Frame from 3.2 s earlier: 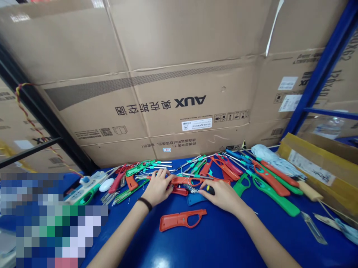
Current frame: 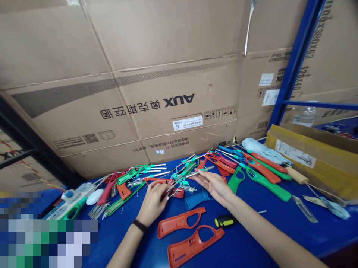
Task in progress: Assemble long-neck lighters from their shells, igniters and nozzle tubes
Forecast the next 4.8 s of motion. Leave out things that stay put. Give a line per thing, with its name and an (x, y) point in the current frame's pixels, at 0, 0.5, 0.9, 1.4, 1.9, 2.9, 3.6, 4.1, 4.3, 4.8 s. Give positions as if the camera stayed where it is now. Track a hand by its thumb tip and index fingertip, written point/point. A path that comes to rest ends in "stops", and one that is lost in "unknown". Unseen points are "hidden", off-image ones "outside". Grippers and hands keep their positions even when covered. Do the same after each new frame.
red lighter shell base half: (194, 245) (194, 245) (194, 245) (194, 245) (189, 260) (188, 265) (188, 265) (186, 266) (186, 265) (168, 250)
metal nozzle tube with wired igniter: (195, 173) (197, 172) (201, 171) (231, 190) (249, 239) (245, 244) (249, 245) (248, 244) (245, 237) (211, 225)
left hand: (170, 192)/(174, 191) (168, 184)/(182, 185) (164, 179)/(178, 183) (188, 221)/(182, 214) outside/(181, 257) outside/(181, 262) outside/(181, 260) outside/(191, 253) outside/(190, 254) (160, 265)/(166, 241)
right hand: (198, 169)/(195, 170) (198, 170)/(195, 168) (199, 170)/(197, 168) (228, 189)/(224, 184) (245, 237)/(240, 229) (237, 245)/(235, 227) (237, 251)/(238, 230) (236, 253)/(235, 229) (237, 239)/(232, 223) (230, 213)/(232, 203)

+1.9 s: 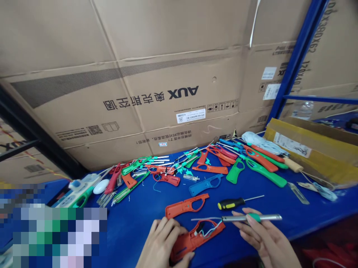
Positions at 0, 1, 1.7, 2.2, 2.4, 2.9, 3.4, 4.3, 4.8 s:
red lighter shell base half: (195, 237) (194, 241) (194, 241) (193, 242) (192, 241) (175, 230) (171, 234) stops
metal nozzle tube with wired igniter: (249, 218) (245, 222) (249, 223) (247, 222) (245, 217) (214, 208) (217, 207) (218, 205) (221, 204)
left hand: (191, 252)/(188, 235) (192, 255)/(189, 239) (191, 253)/(188, 238) (190, 252)/(197, 231) (190, 254)/(196, 232) (169, 243)/(173, 222) stops
right hand: (246, 216)/(241, 211) (240, 222)/(236, 209) (240, 226)/(239, 211) (238, 229)/(236, 211) (240, 217)/(234, 205) (232, 197)/(233, 189) (179, 226)/(176, 222) (180, 224)/(180, 227) (180, 224)/(180, 228)

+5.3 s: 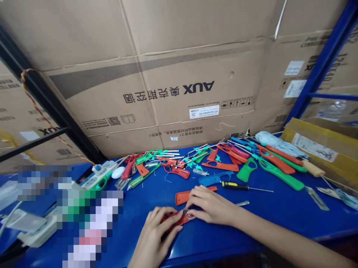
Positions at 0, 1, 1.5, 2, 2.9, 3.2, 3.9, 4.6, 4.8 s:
red lighter shell base half: (180, 219) (182, 215) (181, 215) (183, 215) (184, 215) (185, 214) (181, 213) (174, 211) (174, 211)
metal nozzle tube with wired igniter: (236, 205) hidden hidden (234, 196) (239, 198) (237, 196) (215, 206) (196, 206) (197, 206)
left hand: (180, 227)/(185, 216) (178, 224)/(184, 213) (178, 224)/(184, 213) (183, 223)/(191, 217) (185, 222)/(190, 225) (186, 223)/(193, 219) (175, 223)/(181, 219) (168, 221)/(171, 220) (169, 221)/(173, 220)
right hand: (189, 214)/(188, 211) (202, 213)/(200, 215) (202, 211)/(199, 214) (199, 213)/(197, 215) (203, 214)/(197, 218) (203, 213)/(196, 216) (205, 210)/(200, 208) (202, 205)/(197, 208) (201, 210)/(196, 209)

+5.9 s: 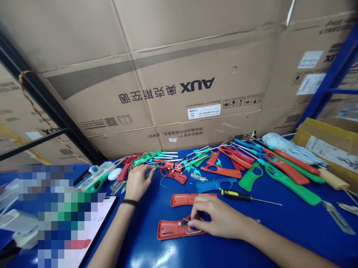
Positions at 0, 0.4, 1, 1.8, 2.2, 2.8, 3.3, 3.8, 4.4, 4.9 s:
metal nozzle tube with wired igniter: (257, 221) (256, 219) (253, 219) (252, 215) (248, 217) (248, 217) (249, 217) (249, 218) (251, 216) (253, 218)
clear lighter fuel tank: hidden hidden hidden (167, 221) (174, 227) (175, 227) (175, 227) (177, 227) (177, 227) (175, 234)
left hand: (154, 170)/(154, 172) (146, 169)/(145, 167) unknown

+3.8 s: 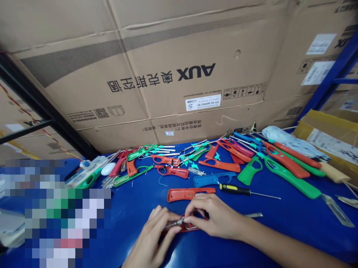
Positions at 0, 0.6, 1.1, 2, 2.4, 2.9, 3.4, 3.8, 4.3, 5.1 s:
red lighter shell base half: (181, 226) (181, 227) (180, 224) (183, 222) (184, 221) stops
metal nozzle tube with wired igniter: (252, 216) (254, 215) (255, 216) (255, 215) (245, 234) stops
clear lighter fuel tank: (174, 223) (174, 223) (171, 230) (172, 220) (173, 220) (175, 221) (174, 220) (173, 220) (178, 218) (178, 219)
left hand: (177, 229)/(183, 224) (175, 230)/(181, 223) (175, 237)/(180, 220) (178, 257)/(185, 229) (177, 255)/(180, 225) (176, 250)/(184, 226) (173, 245)/(183, 223) (178, 246)/(182, 220) (185, 249)/(185, 218) (185, 248)/(186, 217)
right hand: (187, 221)/(186, 223) (187, 224)/(188, 220) (189, 225)/(188, 224) (189, 211)/(190, 213) (193, 196)/(194, 198) (191, 205)/(192, 207) (193, 199)/(193, 202) (193, 197)/(194, 200) (190, 221)/(190, 221) (193, 225)/(190, 225)

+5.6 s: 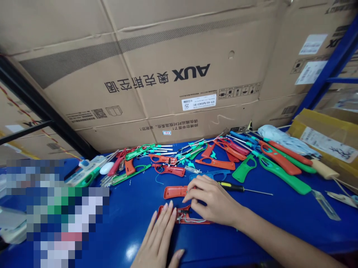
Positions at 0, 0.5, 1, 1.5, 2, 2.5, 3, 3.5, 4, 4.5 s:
red lighter shell cover half: (178, 191) (178, 191) (185, 194) (191, 183) (151, 203) (141, 216) stops
metal nozzle tube with wired igniter: (235, 228) (235, 228) (235, 228) (235, 228) (221, 224) (224, 222) (217, 222) (217, 223) (237, 223) (237, 223)
left hand: (180, 244)/(179, 214) (184, 248)/(181, 213) (174, 223)/(181, 200) (177, 186)/(183, 186) (148, 207)/(149, 189) (192, 245)/(202, 217) (194, 247)/(202, 217) (194, 248)/(200, 216) (190, 166)/(191, 161) (198, 154)/(197, 153)
right hand: (193, 198)/(185, 204) (196, 193)/(189, 200) (204, 176)/(196, 181) (209, 168)/(202, 173) (211, 212)/(209, 205) (220, 225)/(214, 223) (223, 226)/(214, 225) (224, 226)/(211, 223) (213, 162)/(204, 161) (211, 159)/(204, 153)

